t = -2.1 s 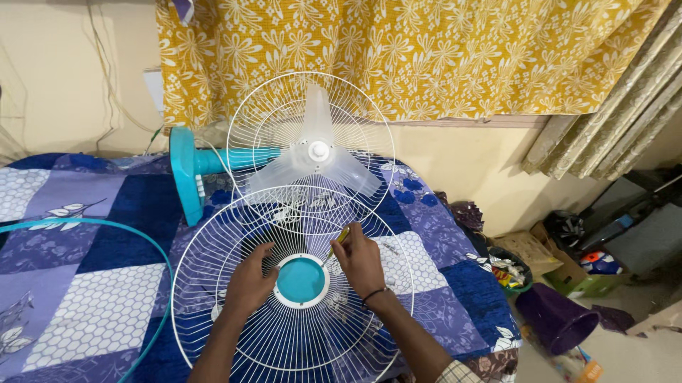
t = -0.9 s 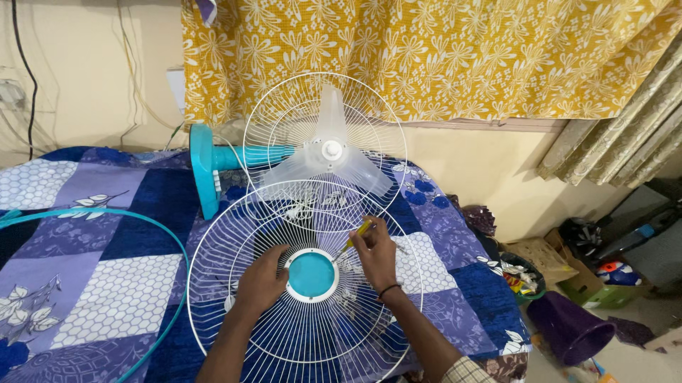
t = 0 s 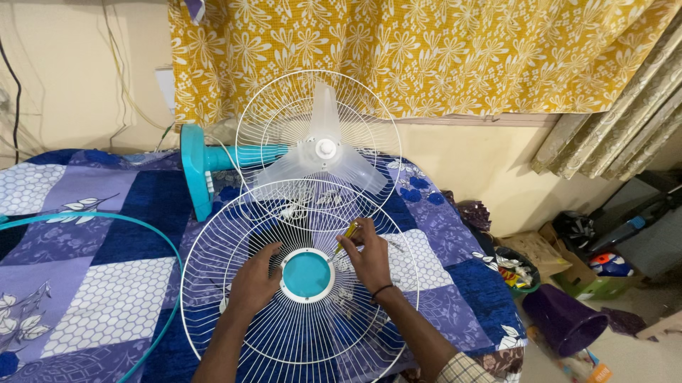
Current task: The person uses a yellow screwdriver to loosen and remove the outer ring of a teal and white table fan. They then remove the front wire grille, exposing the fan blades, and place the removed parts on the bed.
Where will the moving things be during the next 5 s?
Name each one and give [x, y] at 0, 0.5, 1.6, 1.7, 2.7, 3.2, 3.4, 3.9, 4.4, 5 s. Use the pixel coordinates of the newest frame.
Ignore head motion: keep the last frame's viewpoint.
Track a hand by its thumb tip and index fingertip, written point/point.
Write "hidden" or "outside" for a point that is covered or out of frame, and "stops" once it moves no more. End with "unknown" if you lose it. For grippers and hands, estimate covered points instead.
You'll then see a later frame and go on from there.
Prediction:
yellow screwdriver: [345, 237] [346, 237] [345, 240] [341, 241] [359, 234] [350, 235] [350, 234] [343, 238] [333, 248] [374, 237]
left hand: [282, 270]/[278, 245] [283, 267]/[279, 241] [268, 252]/[259, 223] [267, 251]/[259, 223] [273, 250]/[268, 223] [274, 250]/[269, 224] [274, 250]/[269, 224] [274, 249]/[270, 222] [272, 247]/[268, 220] [296, 244]/[295, 220]
right hand: [340, 237]/[353, 222] [340, 237]/[355, 223] [339, 239]/[352, 223] [336, 241]/[344, 219] [351, 226]/[375, 221] [342, 233]/[361, 222] [341, 233]/[362, 222] [336, 239]/[345, 222] [332, 254]/[336, 252] [380, 231]/[388, 230]

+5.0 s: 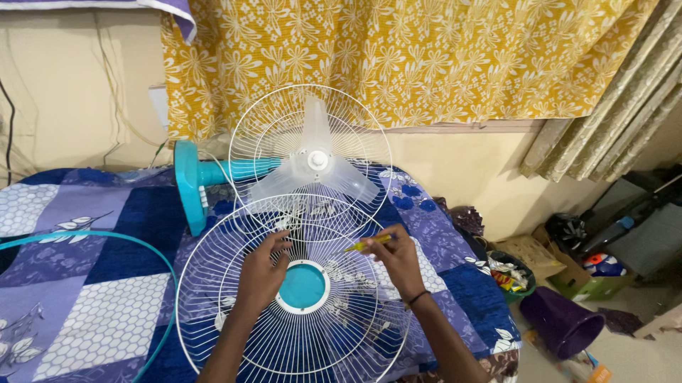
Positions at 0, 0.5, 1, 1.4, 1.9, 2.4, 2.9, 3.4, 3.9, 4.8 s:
yellow screwdriver: [365, 245] [395, 265] [435, 272] [414, 280] [420, 289] stops
left hand: [288, 255]/[286, 230] [349, 264]/[349, 243] [371, 277]/[372, 255] [371, 280]/[371, 258] [367, 268]/[366, 247] [315, 264]/[313, 242] [293, 288]/[289, 266] [289, 284]/[287, 261] stops
right hand: [371, 239]/[378, 237] [400, 272]/[411, 274] [442, 279]/[448, 287] [424, 294]/[430, 295] [426, 262]/[431, 265] [362, 263]/[368, 265] [321, 265]/[328, 262] [317, 270]/[331, 270] [321, 272]/[330, 271] [327, 274]/[326, 271]

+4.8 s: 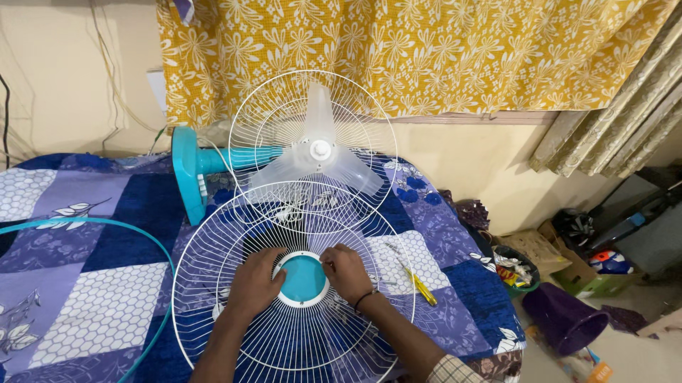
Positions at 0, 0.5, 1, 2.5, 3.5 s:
left hand: [286, 272]/[283, 250] [284, 272]/[282, 250] [285, 264]/[284, 241] [378, 272]/[379, 247] [332, 270]/[330, 246]
right hand: [325, 264]/[324, 261] [329, 267]/[325, 258] [331, 259]/[329, 253] [431, 274]/[429, 268] [416, 245]/[417, 243]

